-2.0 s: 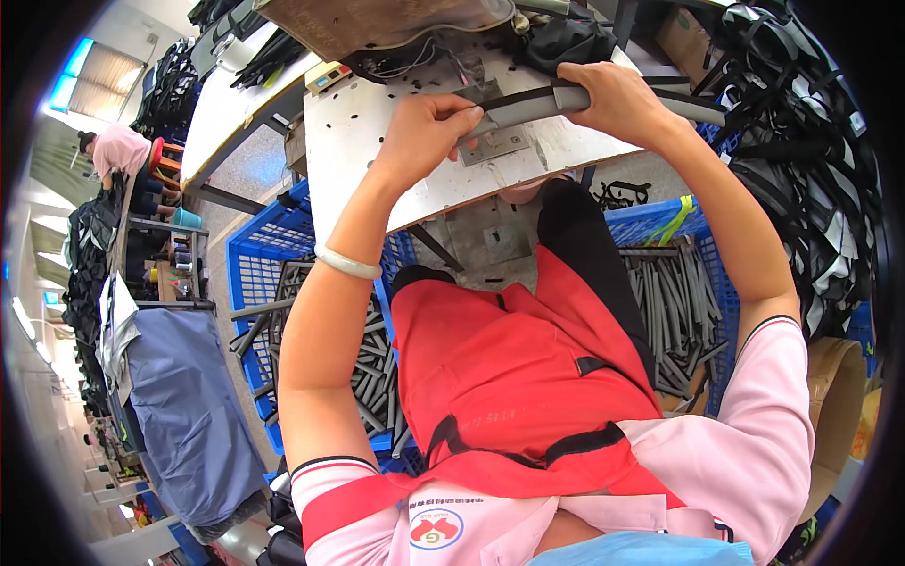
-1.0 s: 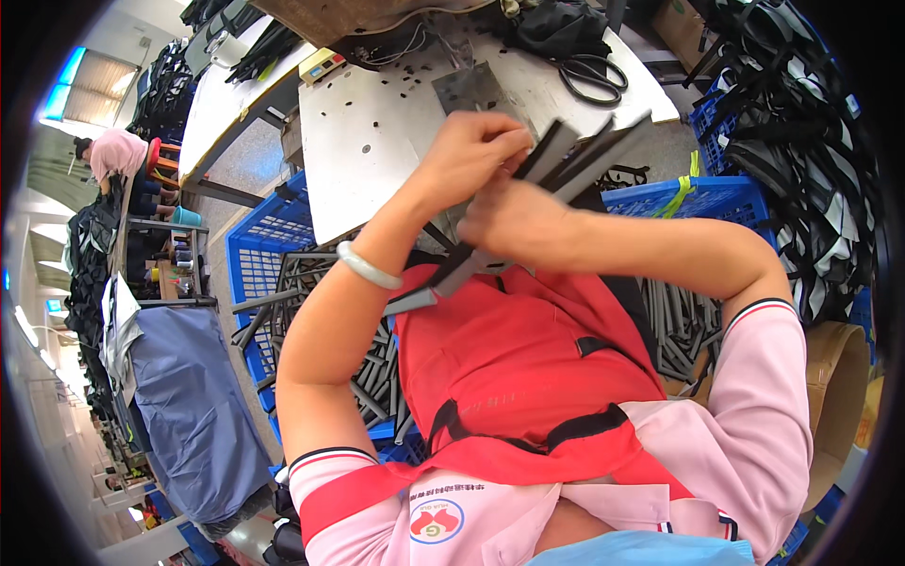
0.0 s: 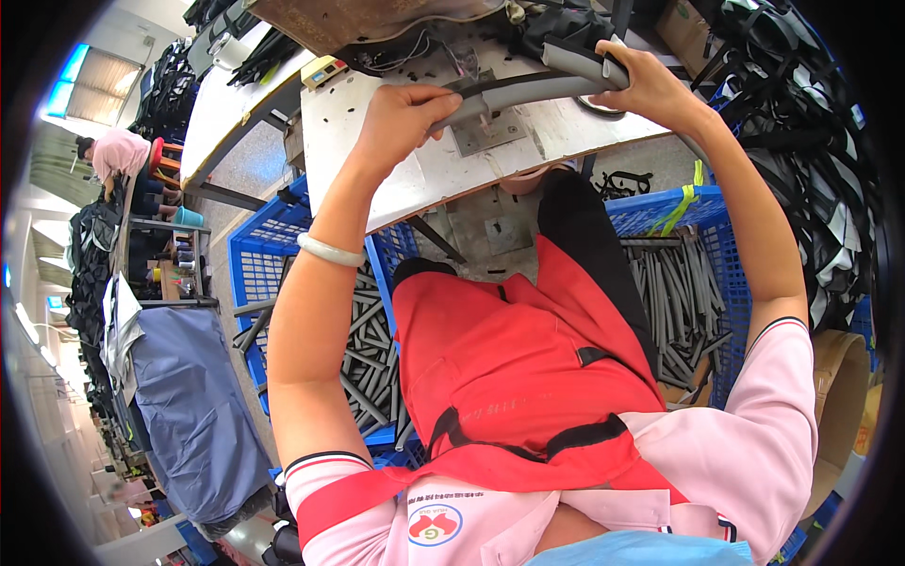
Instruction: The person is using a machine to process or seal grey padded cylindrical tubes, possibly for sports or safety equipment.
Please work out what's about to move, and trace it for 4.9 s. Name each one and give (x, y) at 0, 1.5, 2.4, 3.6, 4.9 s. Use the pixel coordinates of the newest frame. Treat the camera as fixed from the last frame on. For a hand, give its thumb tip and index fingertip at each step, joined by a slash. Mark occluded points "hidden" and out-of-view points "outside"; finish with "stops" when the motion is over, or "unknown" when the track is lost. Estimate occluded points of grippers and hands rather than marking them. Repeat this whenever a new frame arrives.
bunch of grey padded tubes: (591, 74) (715, 230) hidden hidden hidden
long grey padded tube strip: hidden hidden hidden (480, 351) (509, 100)
left hand: (457, 100)/(457, 103) (344, 288)/(347, 283) (395, 360)/(396, 357) (559, 339)/(547, 334) (475, 107)/(473, 108)
right hand: (594, 97)/(593, 54) (709, 206)/(707, 195) (667, 235)/(669, 224) (607, 328)/(587, 315) (549, 100)/(534, 73)

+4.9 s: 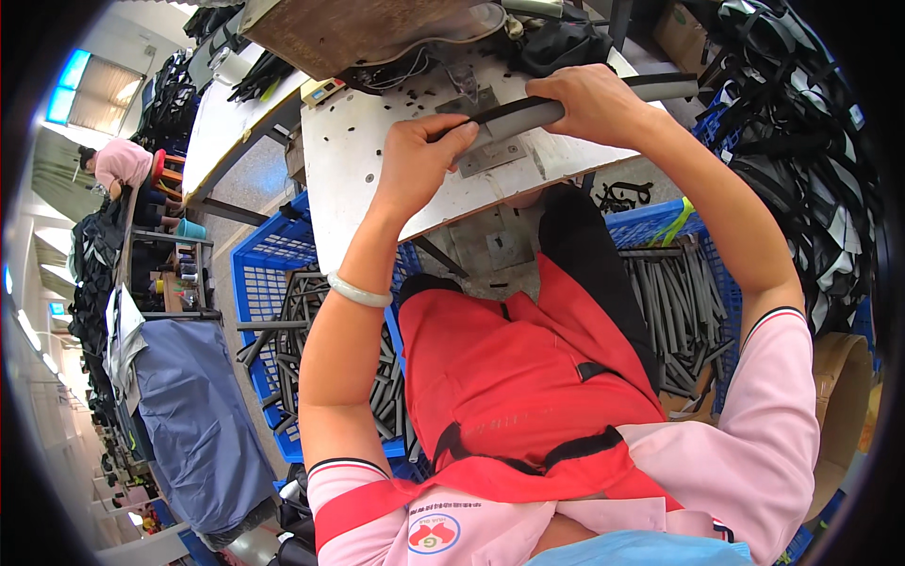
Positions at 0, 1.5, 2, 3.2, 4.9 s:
long grey padded tube strip: (509, 120) (490, 220) (470, 133) (421, 298) (395, 166)
bunch of grey padded tubes: hidden (599, 173) (579, 102) (554, 208) (597, 77)
left hand: (476, 129)/(473, 129) (472, 220)/(473, 235) (454, 130)/(451, 136) (478, 207)/(480, 224) (418, 117)/(424, 126)
right hand: (549, 119)/(534, 92) (577, 199)/(569, 162) (555, 120)/(541, 78) (524, 237)/(514, 222) (596, 114)/(578, 74)

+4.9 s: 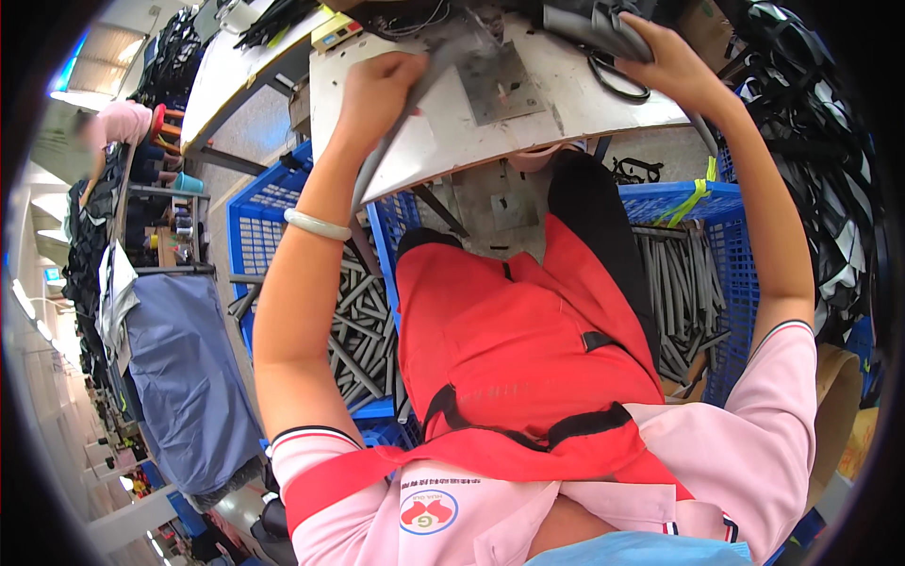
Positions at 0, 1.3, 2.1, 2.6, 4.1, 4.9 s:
long grey padded tube strip: (404, 110) (503, 249) (499, 110) (499, 73) (494, 99) (495, 55)
bunch of grey padded tubes: (622, 40) (604, 214) (608, 84) (604, 55) (639, 55) (636, 30)
left hand: (432, 61)/(438, 72) (498, 234)/(500, 248) (490, 104)/(486, 106) unknown
right hand: (618, 75)/(603, 35) (595, 236)/(593, 198) (596, 109)/(603, 70) (590, 80)/(590, 32) (624, 92)/(612, 55) (612, 54)/(610, 36)

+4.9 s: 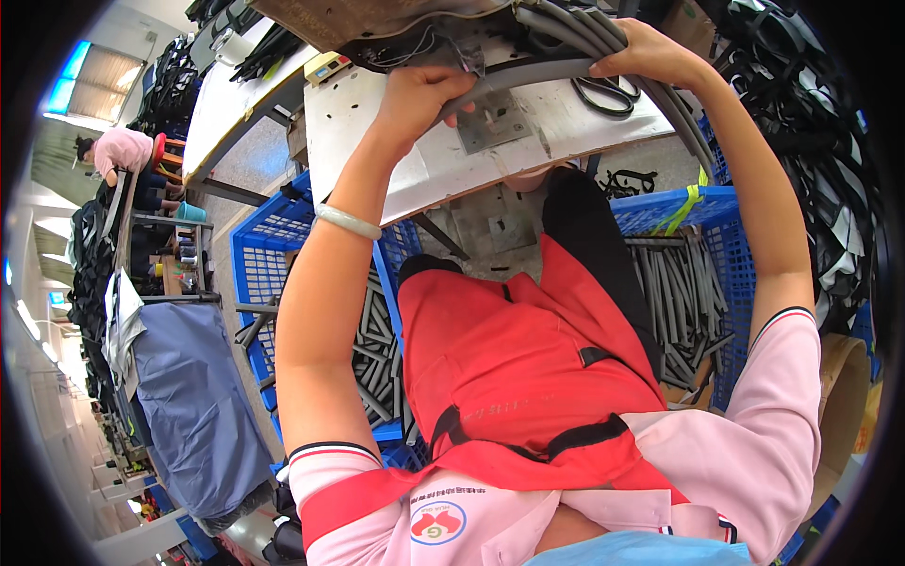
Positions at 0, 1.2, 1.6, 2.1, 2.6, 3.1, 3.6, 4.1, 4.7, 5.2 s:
long grey padded tube strip: (484, 82) (338, 219) (403, 211) (591, 303) (580, 322) (518, 135) (508, 94) (423, 205) (485, 164) (477, 105)
bunch of grey padded tubes: (619, 45) (696, 297) hidden hidden hidden hidden hidden hidden hidden hidden
bunch of grey padded tubes: hidden hidden hidden hidden hidden hidden hidden (583, 140) (611, 139) (595, 85)
left hand: (473, 79)/(477, 85) (375, 155)/(369, 155) (412, 182)/(408, 183) (514, 301)/(515, 293) (561, 328)/(556, 333) (495, 147)/(495, 146) (482, 97)/(483, 103) (469, 119)/(464, 121) (477, 168)/(480, 174) (468, 102)/(467, 102)
right hand: (597, 73)/(594, 53) (682, 293)/(698, 290) (646, 266)/(647, 256) (558, 320)/(542, 311) (575, 333)/(577, 306) (566, 138)/(556, 111) (544, 92)/(532, 66) (533, 172)/(532, 152) (577, 159)/(575, 121) (563, 100)/(569, 69)

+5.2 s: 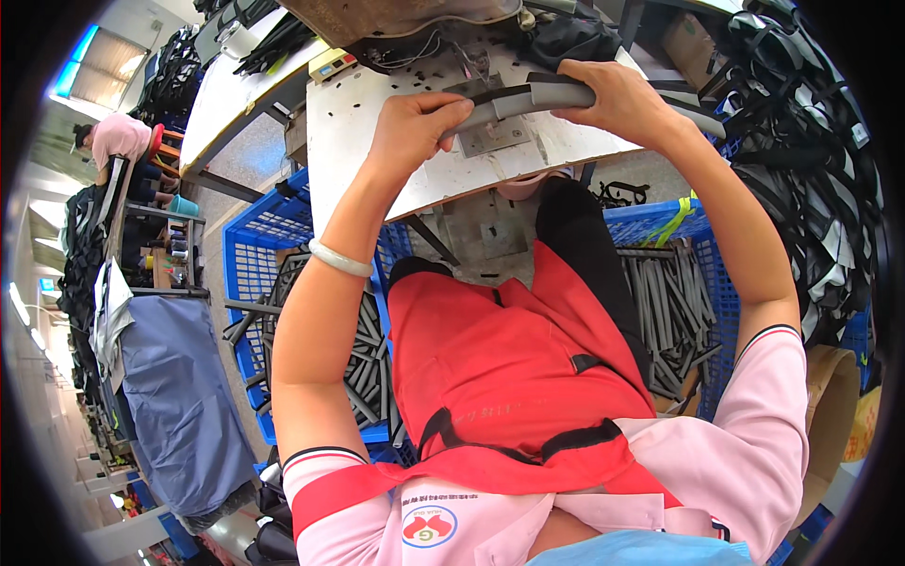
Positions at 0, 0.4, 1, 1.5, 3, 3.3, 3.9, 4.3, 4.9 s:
black scissors: (601, 98) (601, 98) (601, 98) (601, 98) (601, 98) (601, 98) (601, 98) (598, 119) (535, 243)
long grey padded tube strip: (478, 110) (476, 92) (529, 182) (488, 122) (389, 164) (382, 167) (402, 165) (443, 193) (476, 212)
bunch of grey padded tubes: (594, 96) (587, 79) (538, 227) (599, 98) (685, 283) hidden hidden hidden hidden
left hand: (469, 107)/(468, 107) (460, 89)/(463, 95) (519, 163)/(518, 169) (469, 124)/(466, 125) (394, 157)/(392, 157) (388, 159)/(380, 159) (398, 162)/(397, 162) (439, 186)/(445, 183) (469, 207)/(474, 195)
right hand: (561, 109)/(569, 79) (550, 94)/(548, 53) (475, 247)/(460, 234) (581, 122)/(571, 71) (670, 286)/(676, 282) (618, 323)/(634, 307) (620, 107)/(616, 88) (619, 141)/(622, 134) (533, 270)/(540, 251)

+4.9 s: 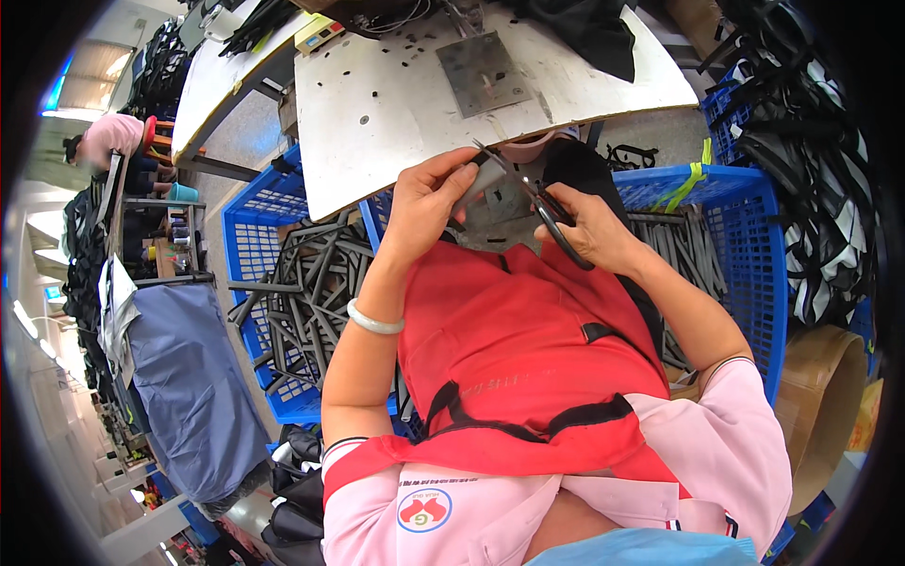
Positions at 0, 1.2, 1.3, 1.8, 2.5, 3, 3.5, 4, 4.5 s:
black scissors: (543, 207) (615, 52) stops
long grey padded tube strip: (478, 175) (543, 202) (552, 201) (509, 149) (509, 54) (407, 143) (474, 163) (486, 67) (466, 49)
bunch of grey padded tubes: hidden hidden hidden hidden hidden (598, 67) (606, 124) (603, 55) (583, 25)
left hand: (471, 169)/(476, 157) (565, 157)/(559, 152) (565, 164)/(562, 159) (480, 151)/(482, 153) (475, 56)/(473, 60) (452, 63)/(450, 67) (476, 154)/(479, 166) (468, 67)/(463, 69) (454, 44)/(456, 51)
right hand: (541, 236)/(549, 215) (475, 263)/(451, 254) (471, 247)/(454, 231) (558, 157)/(551, 128) (562, 57)/(540, 28) (553, 91)/(543, 67) (559, 152)/(553, 110) (565, 65)/(565, 31) (545, 44)/(540, 0)

